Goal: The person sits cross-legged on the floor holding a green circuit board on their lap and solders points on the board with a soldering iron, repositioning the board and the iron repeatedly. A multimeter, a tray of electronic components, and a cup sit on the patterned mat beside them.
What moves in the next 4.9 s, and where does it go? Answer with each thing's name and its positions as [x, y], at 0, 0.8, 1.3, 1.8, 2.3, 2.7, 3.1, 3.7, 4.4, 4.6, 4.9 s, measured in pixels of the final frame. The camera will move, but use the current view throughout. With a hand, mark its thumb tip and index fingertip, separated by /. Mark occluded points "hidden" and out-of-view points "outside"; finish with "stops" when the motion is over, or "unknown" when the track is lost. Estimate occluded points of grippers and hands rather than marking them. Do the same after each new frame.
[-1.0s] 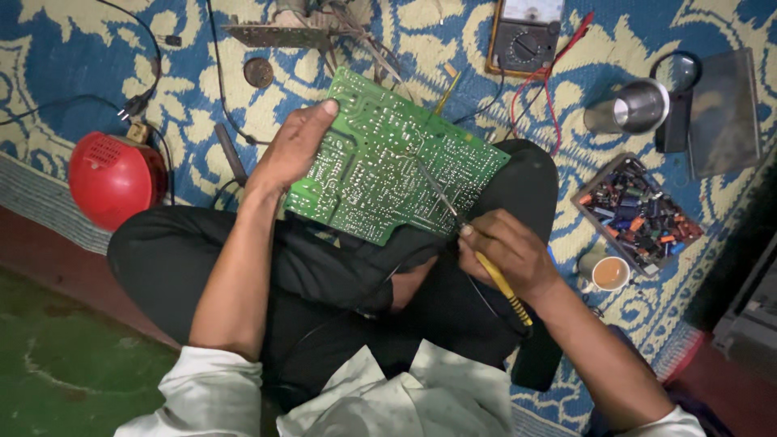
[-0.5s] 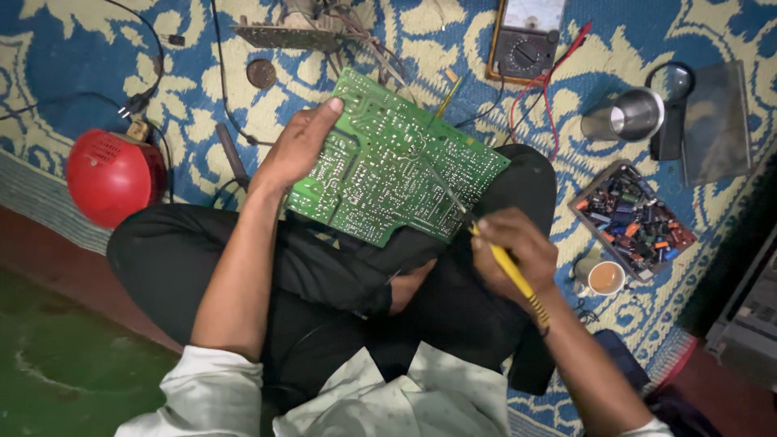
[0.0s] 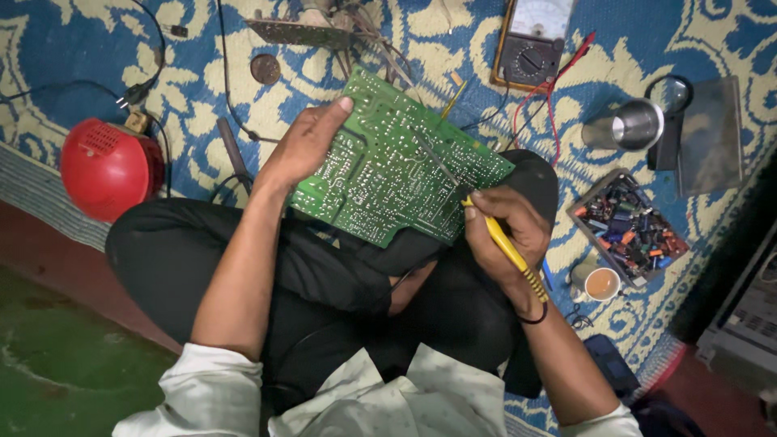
yellow-handled soldering iron: [483, 218] [495, 203] [474, 220] [474, 220] [478, 219] [478, 218] [494, 227] [473, 264] [477, 257] stops
right hand: [472, 207]/[480, 202] [489, 195]/[489, 190] [462, 211]/[469, 204] [464, 210]/[470, 205] [468, 210]/[475, 204] [470, 209]/[476, 204] [487, 219]/[492, 212] [458, 254]/[470, 251] [465, 253]/[467, 248] stops

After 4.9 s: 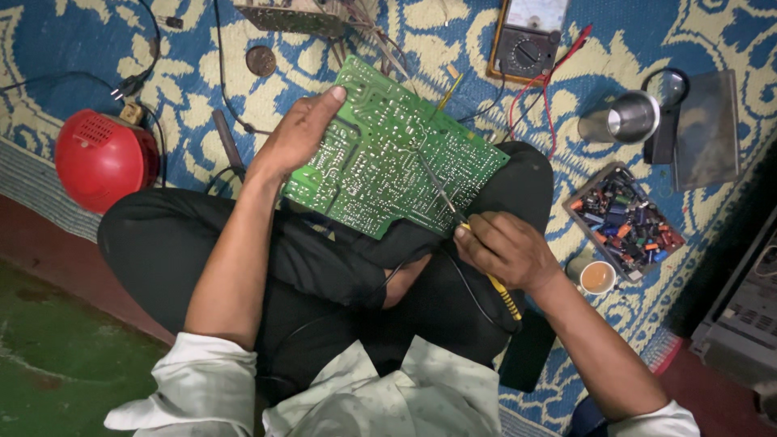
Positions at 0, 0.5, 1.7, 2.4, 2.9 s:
green circuit board: [390, 152] [390, 151] [391, 154] [379, 173] [364, 168]
yellow-handled soldering iron: [471, 238] [471, 237] [566, 242] [506, 163] [466, 142]
left hand: [339, 92]/[358, 108] [341, 88]/[360, 106] [310, 90]/[340, 95] [327, 108]/[354, 124] [321, 106]/[350, 123]
right hand: [458, 235]/[460, 231] [460, 234]/[460, 231] [566, 245]/[581, 231] [451, 178]/[486, 152] [413, 163]/[454, 122]

